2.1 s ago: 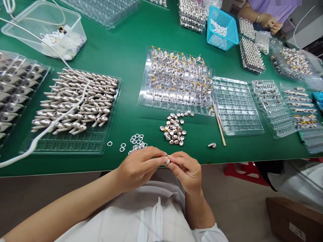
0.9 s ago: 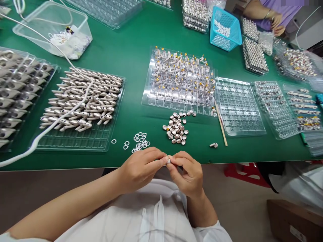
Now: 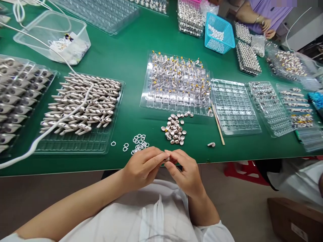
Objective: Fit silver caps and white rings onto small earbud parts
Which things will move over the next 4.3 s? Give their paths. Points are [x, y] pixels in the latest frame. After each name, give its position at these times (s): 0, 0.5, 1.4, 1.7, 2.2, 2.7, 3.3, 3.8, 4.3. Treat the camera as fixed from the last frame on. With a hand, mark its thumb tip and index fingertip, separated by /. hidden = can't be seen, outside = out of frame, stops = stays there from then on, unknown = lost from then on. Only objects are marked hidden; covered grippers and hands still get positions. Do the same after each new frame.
left hand: [161, 162]/[171, 157] [161, 160]/[168, 159] [159, 163]/[168, 163] [158, 165]/[167, 163] [160, 161]/[166, 163] [160, 159]/[164, 164] [160, 157]/[166, 158] stops

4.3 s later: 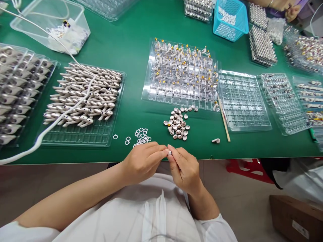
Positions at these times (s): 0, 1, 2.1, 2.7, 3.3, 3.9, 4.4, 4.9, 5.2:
silver earbud with white tip: [170, 153] [168, 155] [164, 147] [83, 125] hidden hidden hidden hidden hidden
left hand: [162, 156]/[170, 154] [162, 159]/[171, 159] [158, 150]/[164, 150] [78, 130]/[79, 127] [89, 125]/[92, 126] [95, 126]/[90, 125] [152, 150]/[155, 147] [157, 135]/[162, 132] [155, 137]/[159, 133]
right hand: [172, 159]/[168, 146] [170, 161]/[166, 150] [171, 155]/[169, 140] [171, 148]/[166, 140] [171, 150]/[164, 142] [170, 151]/[164, 144] [193, 143]/[193, 138] [170, 132]/[171, 131] [172, 130]/[171, 131]

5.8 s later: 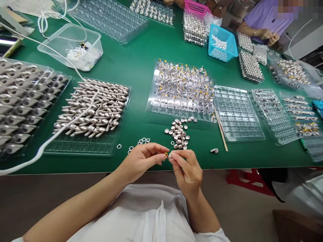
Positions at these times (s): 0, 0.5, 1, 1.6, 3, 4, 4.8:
earbud part with yellow tab: [169, 155] [173, 161] [172, 157] [175, 164] [171, 165] [173, 175] [176, 172]
left hand: [168, 157]/[169, 153] [171, 162]/[172, 156] [173, 165]/[173, 159] [167, 164]/[171, 166] [166, 163]/[167, 168] [146, 144]/[147, 147] [165, 133]/[165, 135]
right hand: [174, 161]/[171, 155] [178, 157]/[174, 155] [175, 162]/[178, 158] [168, 176]/[173, 155] [174, 166]/[175, 170] [175, 173]/[176, 176] [178, 168]/[179, 171]

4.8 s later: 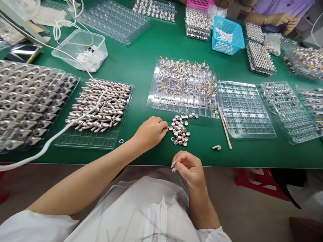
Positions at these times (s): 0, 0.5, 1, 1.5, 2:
earbud part with yellow tab: [174, 167] [169, 159] [170, 157] stops
round silver cap: [170, 128] [168, 150] [165, 154] stops
left hand: [165, 129]/[165, 131] [166, 154]/[171, 149] [164, 156]/[169, 153] [162, 155]/[169, 153] [164, 156]/[171, 154]
right hand: [177, 163]/[177, 166] [173, 163]/[171, 165] [174, 159]/[172, 162] [171, 156]/[171, 161] [171, 156]/[173, 160]

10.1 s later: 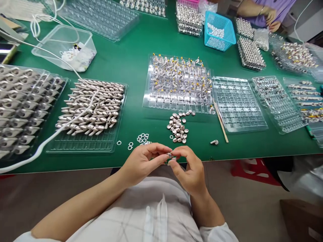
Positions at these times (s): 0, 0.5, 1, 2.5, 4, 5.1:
left hand: [171, 156]/[172, 153] [166, 157]/[172, 155] [164, 157]/[170, 154] [165, 155]/[168, 151] [163, 157]/[169, 155] [163, 160]/[167, 156]
right hand: [172, 163]/[173, 155] [172, 158]/[172, 158] [171, 156]/[171, 160] [171, 154]/[171, 159] [167, 156]/[171, 158] [168, 160]/[169, 162]

